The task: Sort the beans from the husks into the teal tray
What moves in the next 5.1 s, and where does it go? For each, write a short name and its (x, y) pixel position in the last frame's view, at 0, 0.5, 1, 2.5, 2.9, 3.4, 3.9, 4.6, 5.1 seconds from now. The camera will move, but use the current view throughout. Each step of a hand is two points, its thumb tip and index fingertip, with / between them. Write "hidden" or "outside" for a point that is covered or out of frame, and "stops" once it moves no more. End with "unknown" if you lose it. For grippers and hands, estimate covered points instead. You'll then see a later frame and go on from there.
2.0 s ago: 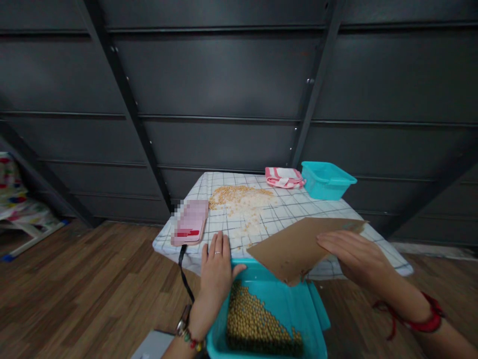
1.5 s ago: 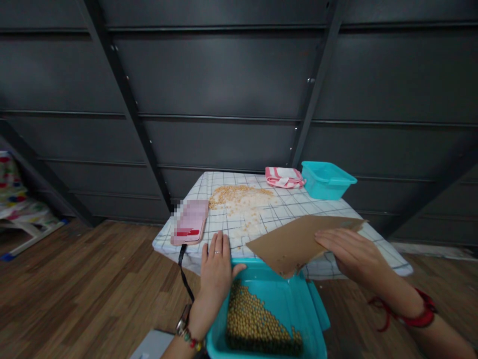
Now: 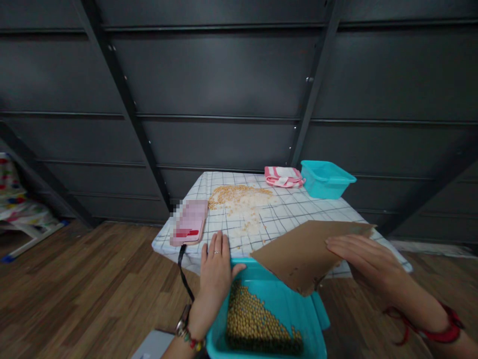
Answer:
brown cardboard sheet: (308, 253) (308, 255) (308, 250) (318, 234) (317, 236) (313, 224) (317, 242) (312, 266) (293, 242)
right hand: (352, 254)/(326, 251) (350, 254)/(323, 250) (351, 249)/(323, 246) (360, 239)/(337, 234) (357, 241)/(332, 236) (347, 231)/(326, 225) (359, 248)/(331, 241) (359, 262)/(332, 262) (329, 244)/(304, 242)

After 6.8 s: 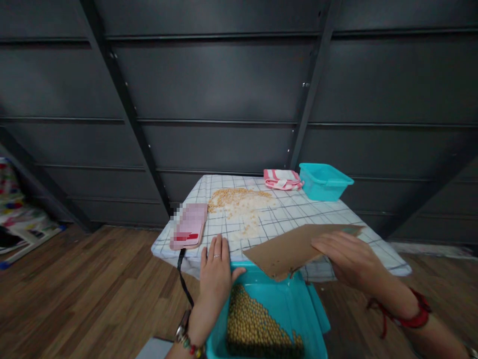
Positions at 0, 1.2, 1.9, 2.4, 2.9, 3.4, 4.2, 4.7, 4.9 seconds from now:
brown cardboard sheet: (297, 248) (291, 195) (297, 199) (291, 208) (291, 207) (287, 211) (288, 215) (286, 215) (287, 220)
left hand: (241, 262)/(226, 239) (249, 262)/(233, 237) (253, 261)/(237, 236) (253, 261)/(236, 236) (251, 263)/(235, 237) (244, 263)/(229, 238) stops
right hand: (335, 248)/(312, 245) (316, 196)/(302, 190) (321, 199)/(306, 192) (314, 204)/(299, 200) (314, 204)/(298, 199) (311, 208)/(293, 204) (313, 213)/(293, 209) (313, 213)/(294, 210) (316, 217)/(297, 213)

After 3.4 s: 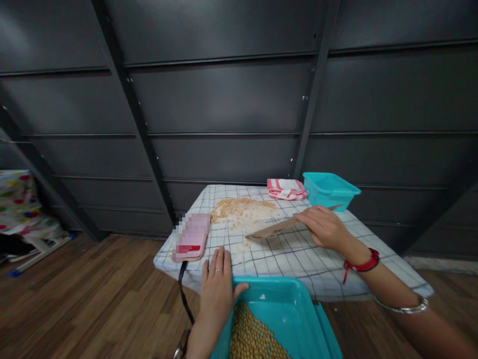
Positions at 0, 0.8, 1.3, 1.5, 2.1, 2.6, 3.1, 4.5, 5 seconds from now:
brown cardboard sheet: (285, 225) (286, 229) (284, 230) (285, 235) (284, 236) (282, 236) (280, 241) (288, 247) (291, 249)
right hand: (310, 222)/(292, 219) (312, 227)/(291, 224) (312, 228)/(293, 225) (315, 232)/(296, 228) (314, 235)/(294, 229) (311, 235)/(290, 230) (311, 238)/(290, 234) (323, 246)/(301, 240) (324, 248)/(302, 242)

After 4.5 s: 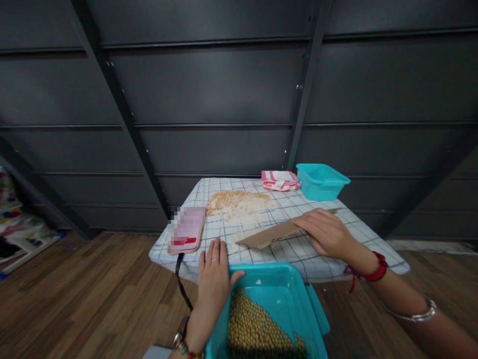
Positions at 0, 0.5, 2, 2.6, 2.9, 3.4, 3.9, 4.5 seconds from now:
brown cardboard sheet: (279, 231) (282, 233) (280, 236) (284, 236) (284, 240) (285, 249) (291, 267) (316, 249)
right hand: (311, 229)/(291, 225) (312, 231)/(292, 226) (311, 232)/(290, 228) (317, 231)/(296, 227) (316, 236)/(296, 232) (322, 242)/(297, 240) (334, 255)/(307, 253) (352, 245)/(326, 240)

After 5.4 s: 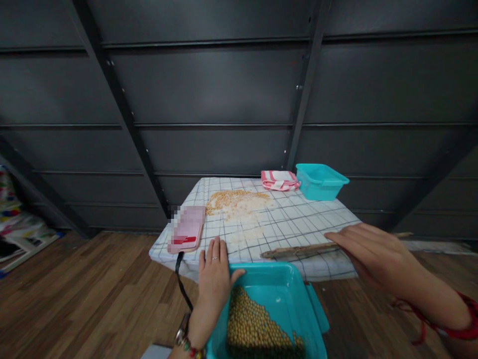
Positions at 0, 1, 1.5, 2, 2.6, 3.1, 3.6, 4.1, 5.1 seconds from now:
brown cardboard sheet: (317, 249) (282, 240) (278, 223) (268, 243) (263, 237) (257, 231) (253, 227) (262, 230) (268, 195)
left hand: (239, 264)/(224, 241) (238, 267)/(222, 241) (240, 268)/(212, 241) (238, 266)/(212, 241) (236, 266)/(211, 241) (237, 266)/(212, 243) (235, 266)/(211, 241) stops
right hand: (352, 247)/(324, 240) (311, 244)/(290, 239) (297, 226)/(282, 220) (293, 247)/(276, 241) (284, 241)/(268, 235) (276, 237)/(260, 229) (267, 232)/(253, 223) (280, 237)/(263, 230) (287, 190)/(274, 186)

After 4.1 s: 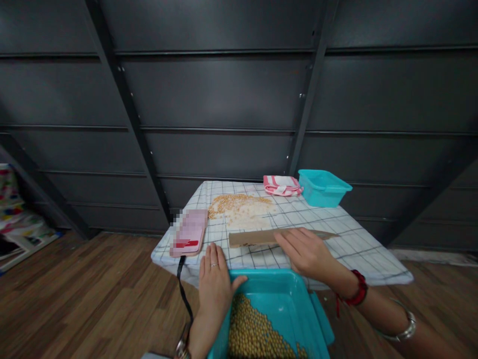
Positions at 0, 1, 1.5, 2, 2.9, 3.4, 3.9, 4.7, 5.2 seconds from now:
brown cardboard sheet: (272, 237) (276, 201) (262, 179) (259, 184) (253, 193) (233, 185) (238, 192) (238, 195) (247, 196)
right hand: (291, 245)/(274, 237) (295, 197)/(281, 192) (274, 176)/(267, 171) unknown

